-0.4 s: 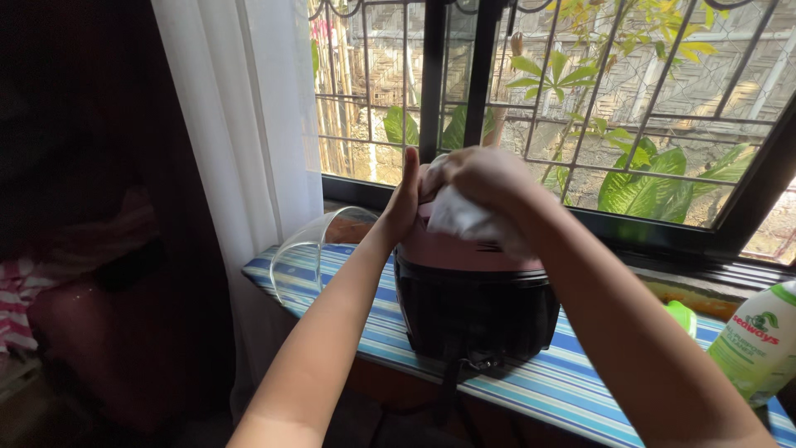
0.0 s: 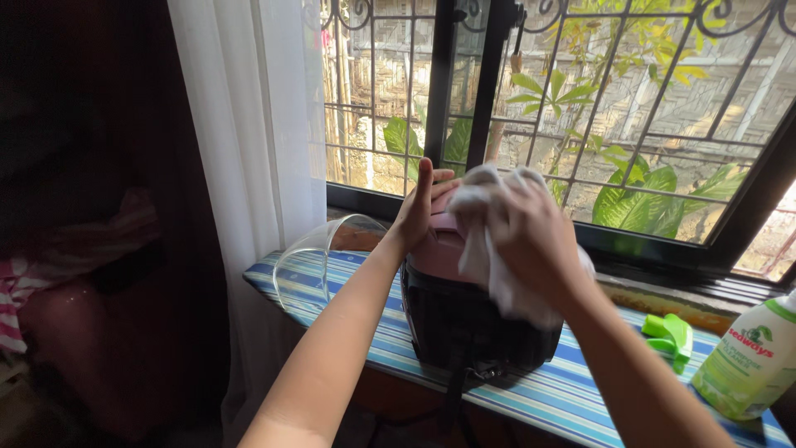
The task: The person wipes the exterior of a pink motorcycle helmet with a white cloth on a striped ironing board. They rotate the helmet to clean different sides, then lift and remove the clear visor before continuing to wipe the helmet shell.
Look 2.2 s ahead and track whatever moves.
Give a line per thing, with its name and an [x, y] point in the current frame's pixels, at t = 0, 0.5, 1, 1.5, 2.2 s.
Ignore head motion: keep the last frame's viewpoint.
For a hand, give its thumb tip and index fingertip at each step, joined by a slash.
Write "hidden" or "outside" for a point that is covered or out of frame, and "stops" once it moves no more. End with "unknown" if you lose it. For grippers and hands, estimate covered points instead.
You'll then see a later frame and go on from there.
white cloth: [500, 239] [482, 257] [486, 267] [502, 283] [537, 281]
left hand: [421, 163]/[451, 173] [402, 152]/[448, 173] [404, 159]/[446, 178] [418, 163]/[449, 179] [424, 159]/[446, 174]
right hand: [486, 206]/[488, 193] [432, 253]/[429, 232] [434, 261]/[433, 240] [484, 277]/[481, 248] [552, 247]/[557, 204]

